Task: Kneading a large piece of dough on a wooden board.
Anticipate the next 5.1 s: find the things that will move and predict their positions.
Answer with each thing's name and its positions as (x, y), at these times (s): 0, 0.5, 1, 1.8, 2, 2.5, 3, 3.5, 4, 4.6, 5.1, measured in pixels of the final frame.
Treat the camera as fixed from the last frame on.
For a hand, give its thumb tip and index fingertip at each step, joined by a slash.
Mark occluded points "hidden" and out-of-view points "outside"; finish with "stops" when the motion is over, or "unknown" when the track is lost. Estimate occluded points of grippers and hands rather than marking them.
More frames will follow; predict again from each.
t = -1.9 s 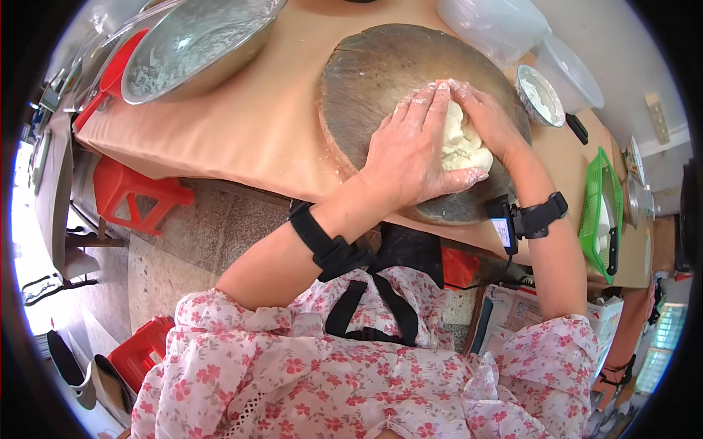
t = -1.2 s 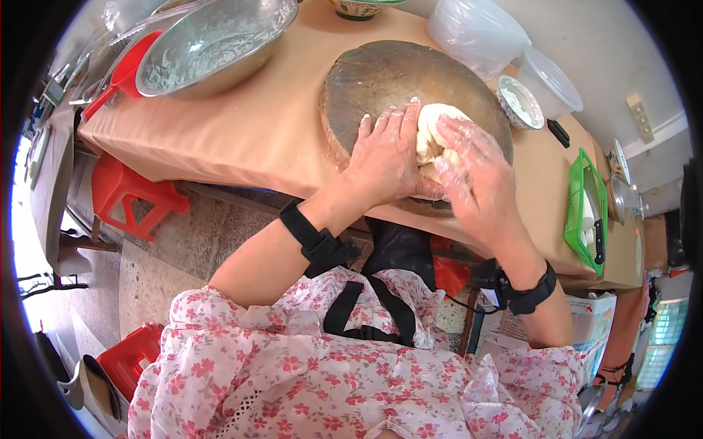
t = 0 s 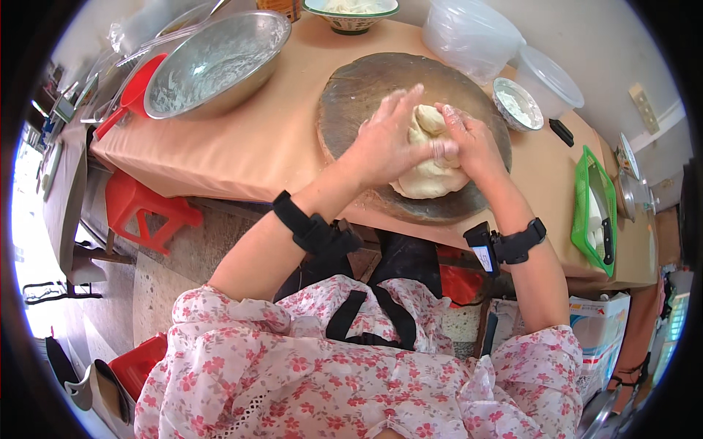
large piece of white dough: (428, 156) (429, 166) (421, 164) (426, 154) (427, 163) (425, 167) (420, 159) (422, 146) (425, 161) (417, 152) (422, 138)
left hand: (448, 157)/(412, 90) (441, 165)/(436, 122) (440, 140)/(431, 101) (435, 120)/(430, 109) (434, 142)/(433, 120) (413, 170)/(435, 143) (416, 131)/(430, 109) (423, 118)/(424, 101) (405, 181)/(421, 168) (400, 168)/(403, 160) (408, 122)/(410, 111)
right hand: (445, 113)/(441, 109) (420, 193)/(421, 162) (425, 156)/(430, 122) (449, 120)/(442, 115) (456, 151)/(461, 126) (447, 179)/(455, 146) (445, 136)/(446, 123) (445, 129)/(449, 117) (465, 184)/(468, 179) (444, 174)/(440, 171) (441, 130)/(440, 125)

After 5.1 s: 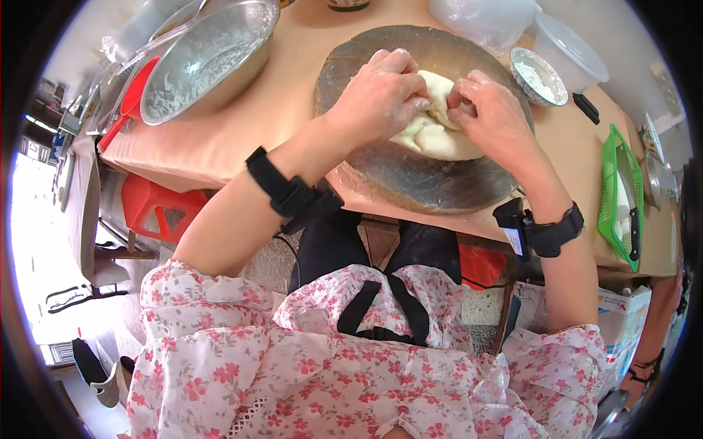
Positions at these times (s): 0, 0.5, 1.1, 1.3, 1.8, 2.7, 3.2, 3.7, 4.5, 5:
large piece of white dough: (435, 119) (432, 124) (436, 153) (426, 155) (424, 133) (419, 142) (407, 153) (416, 115) (430, 128) (442, 130)
left hand: (418, 102)/(419, 88) (442, 67)/(430, 51) (441, 154)/(439, 125) (430, 172)/(437, 126) (427, 116)/(425, 90) (413, 150)/(416, 117) (407, 202)/(410, 144) (424, 128)/(421, 66) (425, 70)/(408, 62) (449, 91)/(440, 64)
right hand: (456, 109)/(455, 102) (449, 99)/(455, 95) (461, 183)/(460, 162) (452, 187)/(448, 174) (443, 135)/(443, 121) (446, 164)/(446, 116) (424, 201)/(419, 160) (436, 130)/(449, 94) (466, 106)/(469, 130) (460, 100)/(464, 69)

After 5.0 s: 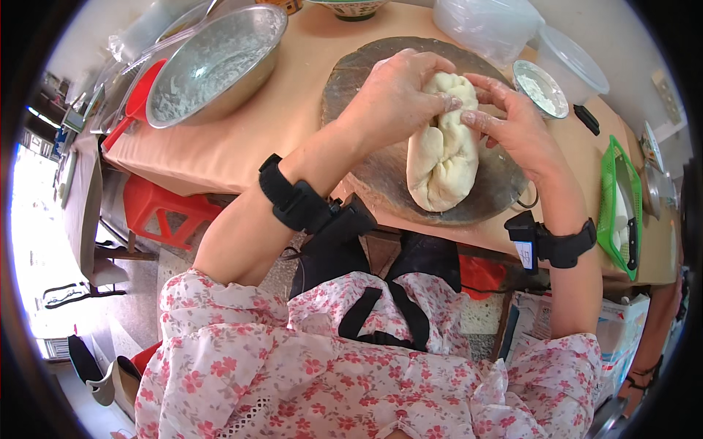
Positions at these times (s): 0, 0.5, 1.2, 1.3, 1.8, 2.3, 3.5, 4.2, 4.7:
large piece of white dough: (443, 143) (451, 159) (443, 147) (441, 148) (440, 152) (448, 172) (447, 154) (421, 167) (422, 159)
left hand: (450, 105)/(442, 77) (437, 185)/(462, 157) (431, 136)/(430, 111) (434, 115)/(428, 97) (447, 118)/(447, 97) (424, 194)/(442, 182) (458, 128)/(457, 90) (401, 229)/(414, 185) (395, 202)/(409, 157)
right hand: (460, 113)/(465, 82) (481, 163)/(477, 142) (471, 122)/(458, 110) (473, 123)/(458, 104) (470, 139)/(472, 107) (484, 196)/(484, 167) (481, 131)/(477, 125) (453, 209)/(452, 201) (442, 183)/(447, 174)

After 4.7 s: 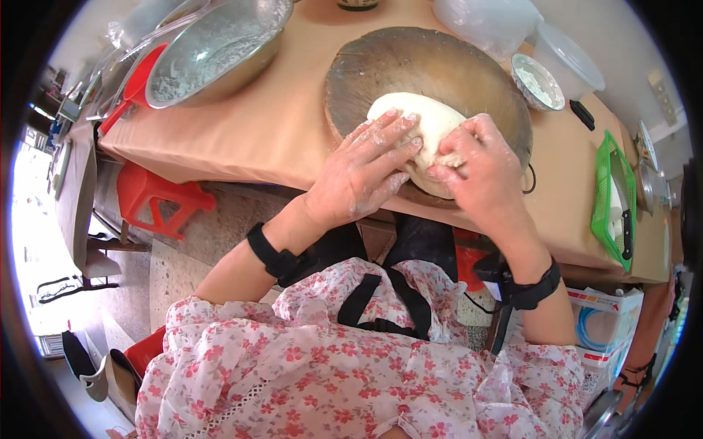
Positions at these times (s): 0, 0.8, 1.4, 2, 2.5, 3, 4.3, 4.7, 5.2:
large piece of white dough: (424, 140) (444, 124) (427, 119) (457, 117) (452, 128) (454, 135) (449, 147) (450, 123) (460, 128)
left hand: (396, 183)/(412, 138) (425, 99)/(418, 70) (418, 83)/(417, 71) (480, 149)/(494, 93) (440, 145)/(432, 81) (454, 130)/(450, 110) (427, 197)/(449, 168) (448, 129)/(448, 101) (451, 151)/(455, 116)
right hand: (444, 164)/(450, 155) (467, 150)/(475, 128) (457, 111)/(458, 90) (485, 118)/(494, 71) (482, 152)/(500, 120) (481, 135)/(488, 125) (479, 161)/(484, 157) (466, 110)/(468, 106) (504, 99)/(507, 112)

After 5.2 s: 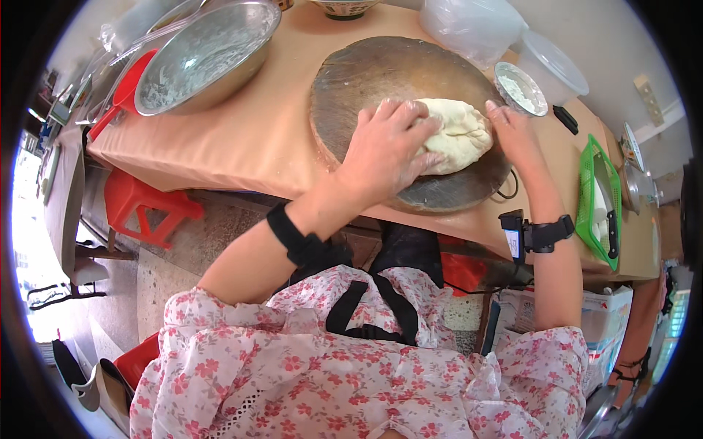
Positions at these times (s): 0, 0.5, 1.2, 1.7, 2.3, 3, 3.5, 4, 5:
large piece of white dough: (442, 136) (423, 135) (415, 129) (418, 126) (406, 134) (401, 121) (407, 144) (397, 156) (401, 151)
left hand: (433, 158)/(436, 124) (417, 180)/(430, 150) (399, 185)/(415, 153) (407, 188)/(422, 161) (397, 190)/(416, 170) (395, 191)/(412, 165) (443, 84)/(441, 71) (408, 197)/(404, 145) (391, 182)/(402, 146)
right hand: (485, 106)/(489, 119) (448, 133)/(459, 128) (420, 96)/(430, 87) (454, 74)/(457, 78) (418, 148)/(412, 126) (406, 104)/(404, 88) (431, 147)/(428, 114) (402, 201)/(422, 153) (434, 174)/(444, 127)

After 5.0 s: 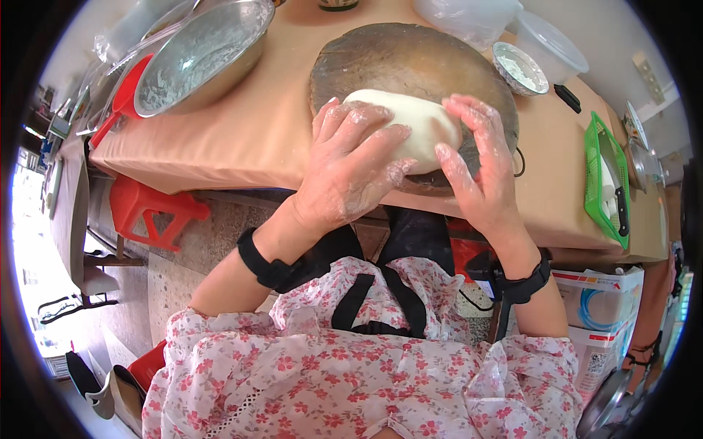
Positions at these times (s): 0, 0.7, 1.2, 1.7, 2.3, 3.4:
large piece of white dough: (402, 132) (401, 125) (407, 129) (399, 141) (414, 106) (425, 92)
left hand: (394, 164)/(403, 126) (414, 81)/(412, 66) (429, 147)/(416, 98) (416, 190)/(404, 126) (419, 83)/(415, 71) (420, 59)/(418, 53)
right hand: (438, 153)/(444, 104) (407, 105)/(413, 79) (412, 151)/(416, 105) (415, 184)/(410, 143) (430, 89)/(432, 66) (439, 56)/(433, 50)

